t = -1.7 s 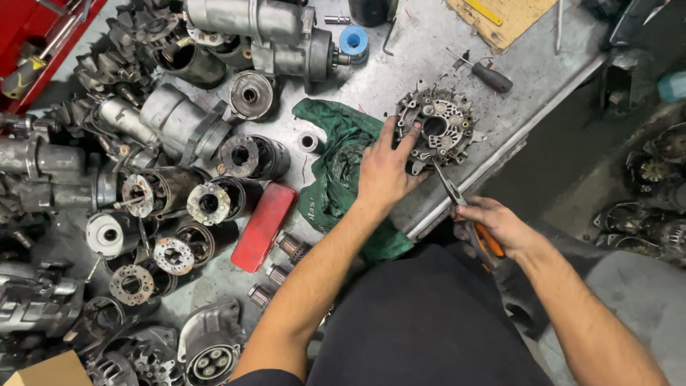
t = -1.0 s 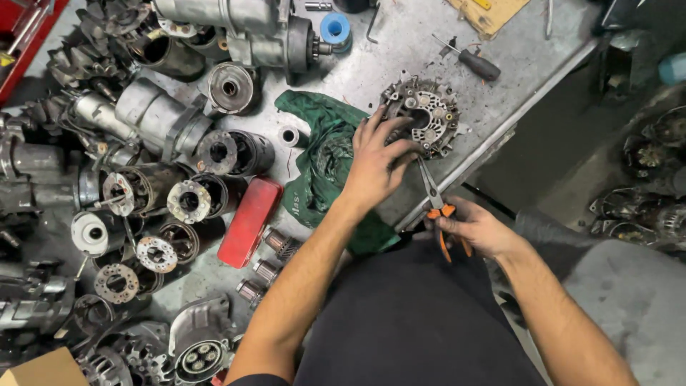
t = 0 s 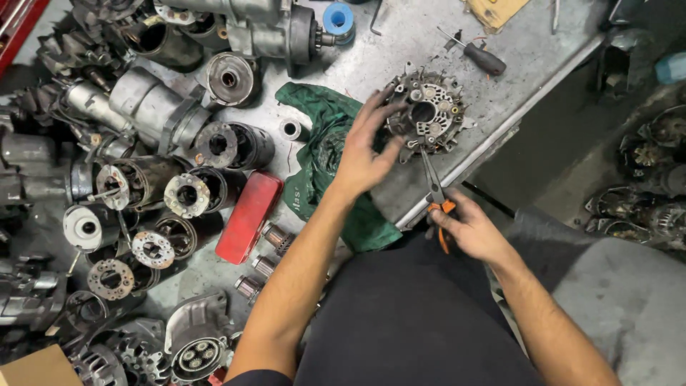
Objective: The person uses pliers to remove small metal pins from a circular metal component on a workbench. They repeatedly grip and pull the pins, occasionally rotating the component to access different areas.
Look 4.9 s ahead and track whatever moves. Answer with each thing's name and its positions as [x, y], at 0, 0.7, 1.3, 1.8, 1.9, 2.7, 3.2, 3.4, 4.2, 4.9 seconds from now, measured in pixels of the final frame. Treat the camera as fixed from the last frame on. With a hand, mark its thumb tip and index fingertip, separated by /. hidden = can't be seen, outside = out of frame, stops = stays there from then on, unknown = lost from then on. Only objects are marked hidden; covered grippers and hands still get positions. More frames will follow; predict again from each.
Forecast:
orange-handled long-nose pliers: [439, 200] [438, 200] [437, 191] [435, 202] [436, 201] [430, 200] [441, 193] [442, 189] [446, 207] [472, 216]
left hand: [404, 142]/[406, 103] [410, 167]/[407, 92] [411, 167]/[408, 94] [406, 168]/[405, 94] [406, 168]/[405, 95] [406, 169]/[406, 95] [404, 171]/[405, 96] [407, 167]/[403, 98] [411, 170]/[405, 102] [424, 148]/[420, 143]
right hand: [430, 216]/[433, 200] [428, 207]/[426, 206] [422, 203]/[428, 205] [436, 220]/[425, 205] [436, 220]/[426, 206] [422, 207]/[419, 206] [430, 204]/[434, 197] [423, 203]/[438, 199] [434, 218]/[441, 205] [464, 230]/[465, 218]

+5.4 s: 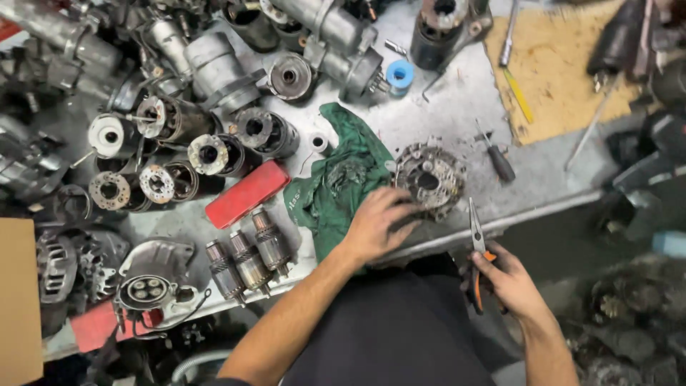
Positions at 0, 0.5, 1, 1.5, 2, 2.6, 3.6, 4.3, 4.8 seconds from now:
orange-handled long-nose pliers: [479, 249] [669, 160] outside [662, 116] [572, 113] [636, 106] stops
round metal alternator housing with pins: [428, 180] [453, 177] [465, 185] [449, 144] stops
green rag: [342, 182] [342, 182] [342, 182] [342, 182] [342, 182] [342, 182] [342, 182] [360, 183] [372, 173]
left hand: [412, 224]/[421, 207] [425, 240]/[440, 212] [456, 221]/[453, 210] [405, 212]/[393, 195] [447, 209]/[426, 196] [375, 260]/[375, 254] [438, 190]/[412, 157] [410, 182]/[390, 154] [402, 208]/[386, 182]
right hand: [475, 256]/[472, 250] [530, 209]/[524, 201] [594, 137]/[609, 112] [547, 153]/[555, 129] [536, 128]/[545, 101] [481, 203]/[480, 184] [496, 159]/[493, 151] [554, 191]/[573, 176] [524, 170]/[550, 147]

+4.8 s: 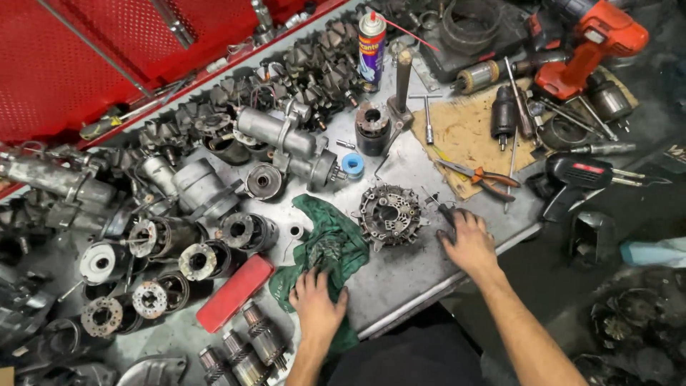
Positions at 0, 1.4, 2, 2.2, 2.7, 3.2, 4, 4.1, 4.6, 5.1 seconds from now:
orange-handled long-nose pliers: [475, 175] [451, 198] [456, 310] [426, 335] [415, 324] [378, 312] [365, 316] [367, 316] [370, 319] [405, 295]
round metal alternator housing with pins: [390, 216] [390, 216] [370, 223] [369, 219] [371, 218] [375, 222] [378, 218] stops
green rag: [325, 263] [263, 332] [261, 313] stops
left hand: [347, 290]/[328, 270] [314, 334]/[305, 326] [358, 267]/[353, 258] [360, 260]/[357, 256] [364, 258]/[359, 258] [365, 274]/[352, 210] [366, 273]/[355, 202] stops
right hand: [441, 234]/[454, 211] [463, 197]/[462, 183] [470, 302]/[466, 294] [437, 323]/[436, 317] [417, 324]/[426, 314] [390, 317]/[397, 302] [366, 310]/[378, 303] [368, 317]/[382, 307] [376, 322]/[387, 306] [432, 297]/[434, 275]

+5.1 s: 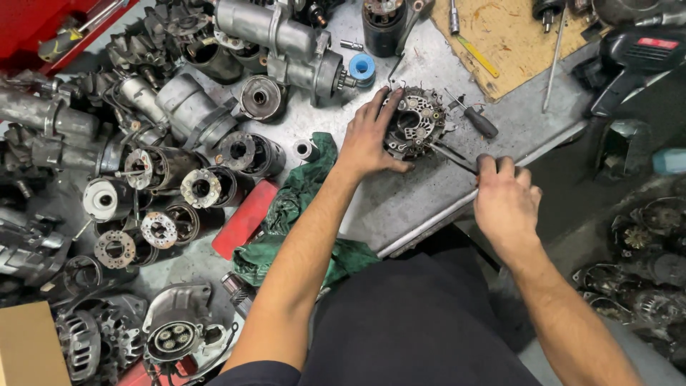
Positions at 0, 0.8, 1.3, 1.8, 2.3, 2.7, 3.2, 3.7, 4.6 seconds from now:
orange-handled long-nose pliers: [477, 170] [480, 169] [474, 168] [471, 178] [449, 182] [436, 186] [455, 206] [514, 161] [561, 68]
round metal alternator housing with pins: [413, 121] [409, 122] [406, 124] [404, 125] [401, 121] [403, 119] [408, 117] [440, 86] outside
left hand: [408, 171]/[400, 90] [408, 171]/[398, 90] [407, 170]/[397, 92] [408, 168]/[395, 91] [415, 169]/[391, 89] [417, 170]/[392, 88] [413, 162]/[405, 119] [429, 154]/[408, 97] [473, 124]/[409, 78]
right hand: [483, 189]/[486, 166] [482, 182]/[493, 151] [483, 191]/[484, 161] [473, 196]/[479, 174] [451, 199]/[456, 178] [434, 197]/[447, 186] [448, 219]/[462, 203] [505, 174]/[525, 158] [562, 73]/[545, 74]

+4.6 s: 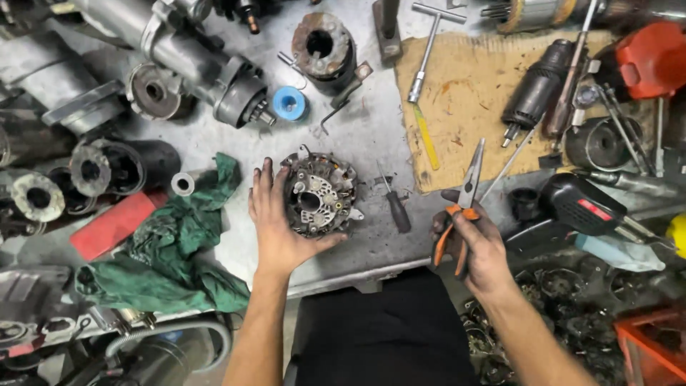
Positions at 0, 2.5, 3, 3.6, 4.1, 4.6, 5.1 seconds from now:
orange-handled long-nose pliers: [465, 206] [408, 211] [459, 198] outside outside [390, 315] [364, 290]
round metal alternator housing with pins: [319, 195] outside outside outside outside [299, 255] [297, 262]
right hand: [460, 216]/[452, 200] [389, 226]/[397, 206] [432, 212]/[444, 192] outside/[471, 379] outside [379, 337]/[384, 310] [362, 318]/[368, 288]

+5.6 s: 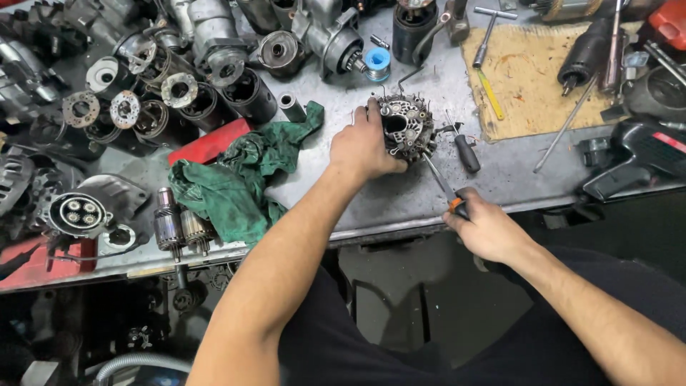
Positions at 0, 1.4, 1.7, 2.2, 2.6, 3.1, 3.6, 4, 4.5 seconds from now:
orange-handled long-nose pliers: [453, 200] [443, 211] [439, 207] [423, 202] [429, 201] [460, 212] [433, 215] [431, 213] [422, 209]
left hand: [402, 169]/[367, 103] [386, 172]/[380, 95] [388, 169]/[378, 94] [390, 169]/[381, 92] [393, 170]/[381, 94] [390, 185]/[382, 92] [393, 189]/[379, 96] [396, 186]/[383, 97] [398, 186]/[381, 97]
right hand: [449, 218]/[458, 201] [438, 229]/[442, 215] [432, 222]/[443, 206] [420, 207]/[427, 200] [424, 216]/[434, 205] [458, 233]/[457, 223] [425, 232]/[427, 223] [423, 230]/[425, 215] [417, 221]/[413, 213]

